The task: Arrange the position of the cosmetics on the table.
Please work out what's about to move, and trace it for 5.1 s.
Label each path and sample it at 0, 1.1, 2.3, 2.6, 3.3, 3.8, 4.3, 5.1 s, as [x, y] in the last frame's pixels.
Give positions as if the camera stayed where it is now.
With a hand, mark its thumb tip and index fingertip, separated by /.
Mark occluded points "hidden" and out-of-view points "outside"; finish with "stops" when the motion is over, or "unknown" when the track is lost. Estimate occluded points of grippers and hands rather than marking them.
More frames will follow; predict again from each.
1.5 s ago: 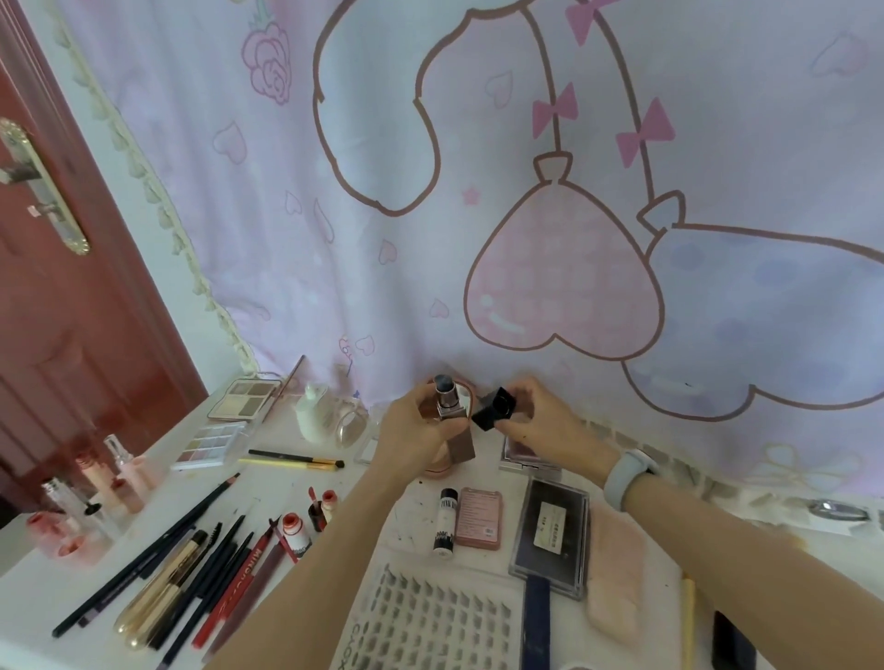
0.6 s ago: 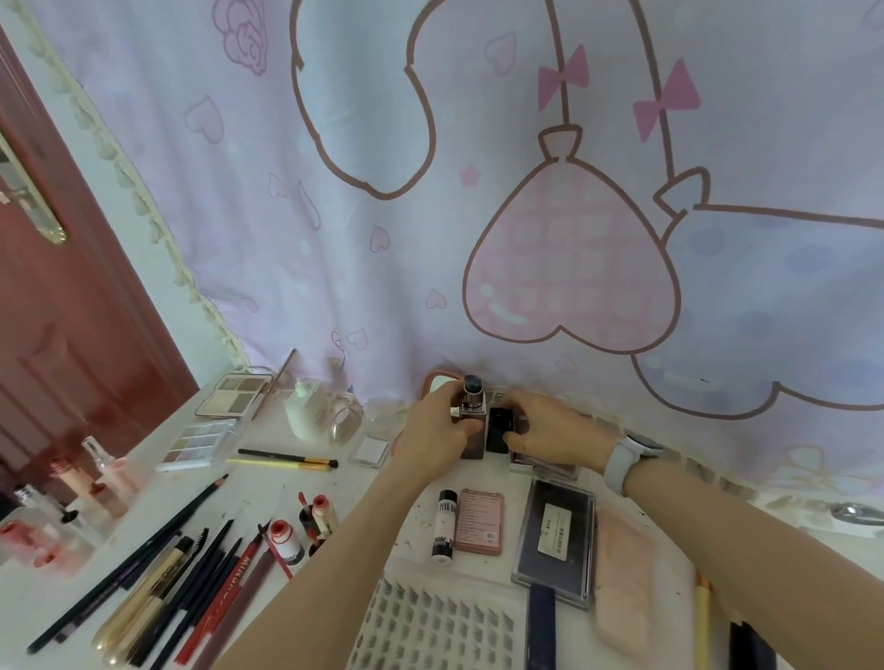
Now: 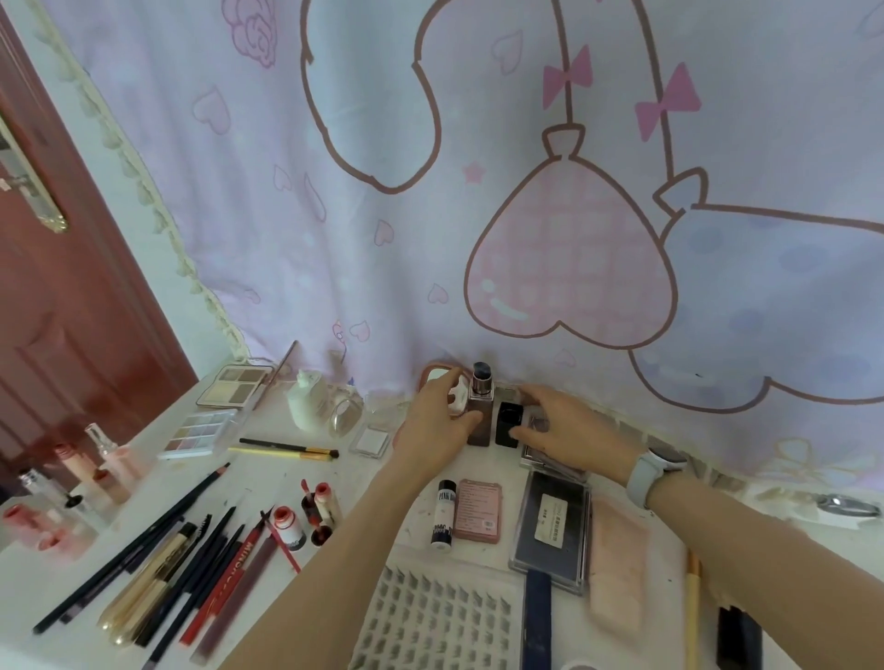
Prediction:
white lip tint tube: [443, 522] [437, 472] [237, 652] outside outside [116, 632] [227, 587] [247, 601]
black lip tint cap with applicator: [447, 490] [426, 432] [171, 629] outside outside [357, 517] [285, 606] [280, 615]
left hand: [477, 409]/[464, 368] [435, 456]/[435, 459] [203, 609]/[253, 601] outside/[240, 669] outside [132, 626]/[164, 604] [240, 591]/[239, 556] [222, 587]/[208, 515]
right hand: [509, 425]/[510, 388] [461, 445]/[448, 448] [315, 613]/[319, 611] [267, 651]/outside [256, 653]/outside [364, 513]/[349, 503] [277, 605]/[280, 593] [353, 543]/[363, 493]

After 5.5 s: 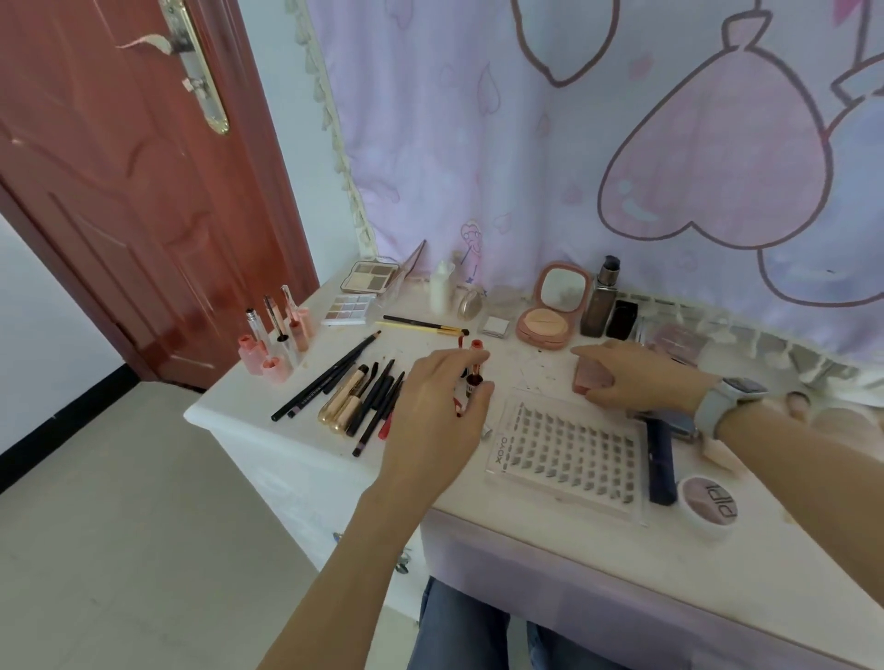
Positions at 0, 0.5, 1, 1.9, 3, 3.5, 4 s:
small pink blush compact: [593, 374] [591, 351] [598, 378] [581, 385] [595, 357] [608, 353] [608, 352]
left hand: [487, 382]/[489, 348] [552, 343]/[588, 360] [584, 354]/[592, 363] [571, 357]/[580, 377] [565, 372]/[562, 351] [590, 362]/[582, 356] [588, 369]/[573, 341]
right hand: [583, 389]/[572, 341] [581, 378]/[587, 338] [596, 403]/[581, 366] [619, 358]/[598, 353] [632, 343]/[631, 358] [642, 333]/[639, 353] [648, 326]/[646, 350]

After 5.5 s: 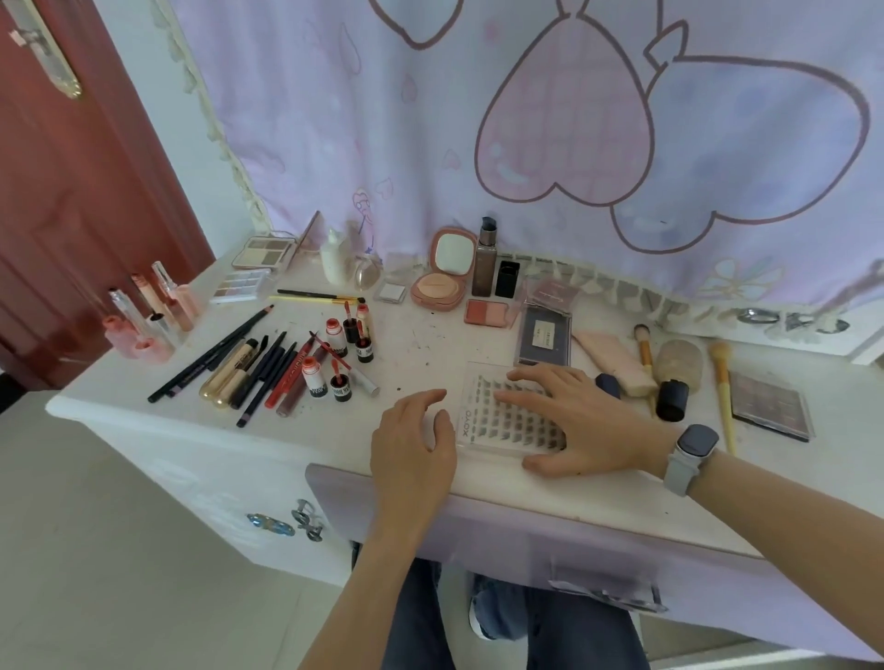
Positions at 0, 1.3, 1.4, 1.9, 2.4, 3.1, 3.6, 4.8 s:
clear false eyelash case: [518, 414] [461, 366] [463, 359] [443, 369] [448, 379] [451, 398] [450, 408] [449, 444]
left hand: [442, 410]/[448, 386] [421, 322]/[450, 327] [398, 313]/[441, 318] [400, 314]/[452, 342] [379, 313]/[448, 334] [432, 378]/[435, 366] [435, 396]/[407, 362] [476, 488]/[438, 412]
right hand: [519, 455]/[494, 385] [524, 382]/[509, 359] [513, 375]/[496, 358] [495, 397]/[474, 379] [501, 333]/[511, 351] [557, 324]/[556, 346] [535, 306]/[541, 323] [475, 311]/[465, 312]

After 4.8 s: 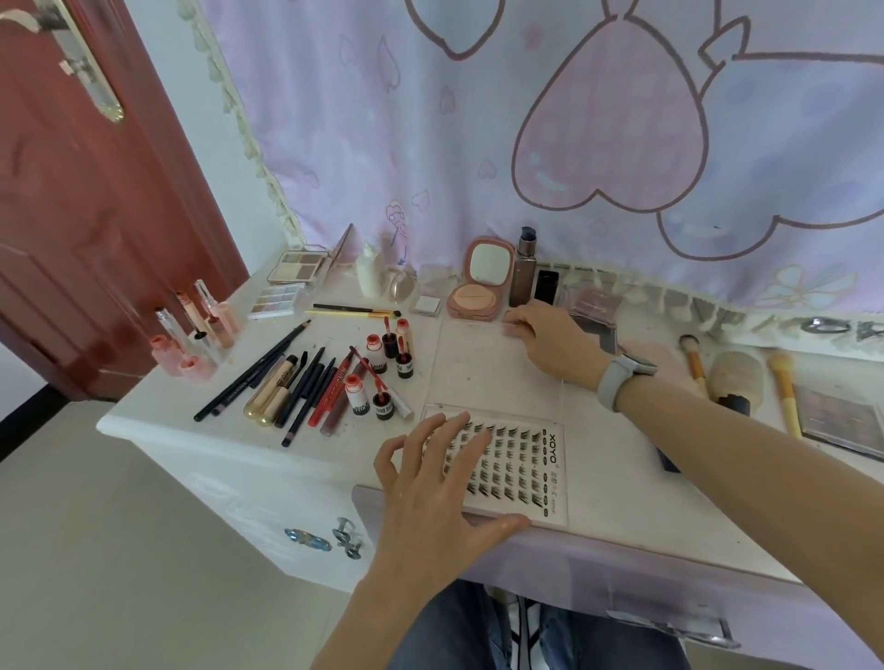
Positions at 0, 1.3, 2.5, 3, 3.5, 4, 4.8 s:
clear false eyelash case: [497, 464] [476, 440] [466, 432] stops
black rectangular powder compact: [597, 336] [597, 336] [623, 394] [629, 381] [712, 409] [674, 344] [675, 324]
left hand: [531, 513]/[487, 432] [494, 476]/[440, 421] [616, 502]/[585, 476] [618, 498]/[591, 476] [699, 440]/[628, 326] [631, 335]/[651, 338] [612, 267]/[642, 300]
right hand: [517, 324]/[505, 324] [520, 349]/[511, 343] [582, 381]/[576, 348] [585, 381]/[580, 306] [663, 348]/[670, 342] [660, 394]/[639, 351] [661, 322]/[621, 297]

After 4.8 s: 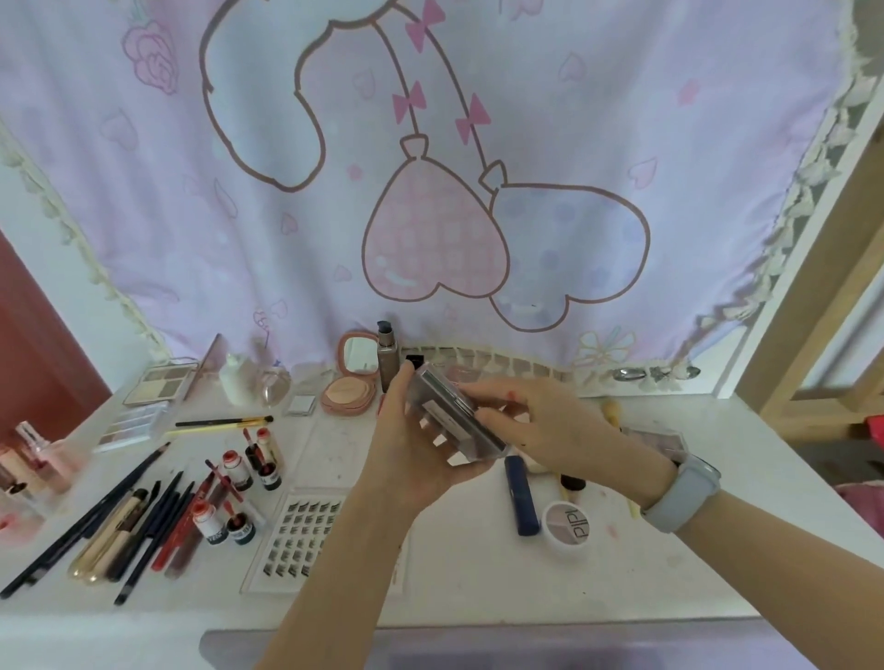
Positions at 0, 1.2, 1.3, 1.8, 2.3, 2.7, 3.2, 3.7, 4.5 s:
black rectangular powder compact: [456, 413] [471, 454] [478, 453] [465, 462] [460, 473] [470, 477] [467, 492] [459, 492] [459, 492]
small four-color eyeshadow palette: [461, 373] [461, 373] [461, 373] [461, 373] [461, 373] [461, 373] [459, 380] [475, 360] [456, 380]
left hand: [428, 360]/[468, 381] [452, 406]/[488, 440] [448, 408]/[490, 446] [469, 470]/[425, 408] [465, 501]/[448, 440] [487, 514]/[460, 423] [483, 530]/[475, 423] [444, 395]/[440, 381] [437, 356]/[455, 355]
right hand: [471, 404]/[436, 386] [487, 443]/[469, 446] [493, 437]/[478, 436] [501, 424]/[518, 440] [498, 435]/[501, 449] [506, 384]/[504, 388] [454, 392]/[456, 354] [468, 376]/[473, 329] [481, 384]/[467, 355]

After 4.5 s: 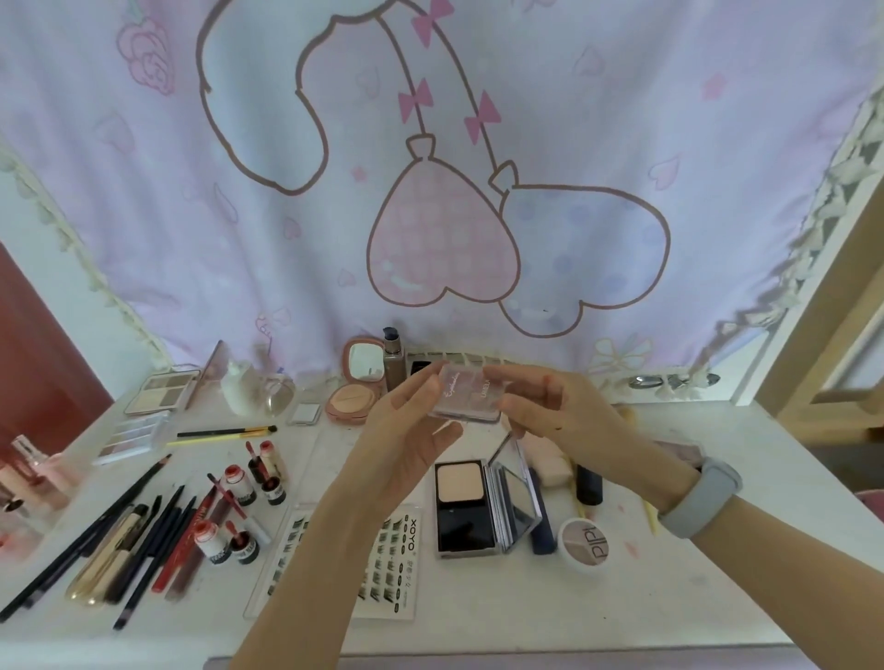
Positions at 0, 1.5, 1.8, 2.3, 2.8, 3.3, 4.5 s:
small four-color eyeshadow palette: [468, 394] [458, 423] [467, 415] [463, 442] stops
clear silver makeup case: [455, 393] [455, 393] [455, 393] [455, 393] [455, 393] [455, 388] [493, 343]
left hand: [449, 370]/[467, 366] [441, 385]/[467, 418] [445, 401]/[453, 413] [452, 406]/[454, 421] [449, 441]/[445, 436] [441, 461]/[422, 454] [458, 383]/[456, 375]
right hand: [494, 398]/[479, 367] [512, 390]/[499, 390] [518, 390]/[516, 400] [509, 410]/[510, 425] [517, 394]/[523, 396] [453, 404]/[449, 375] [496, 349]/[504, 324]

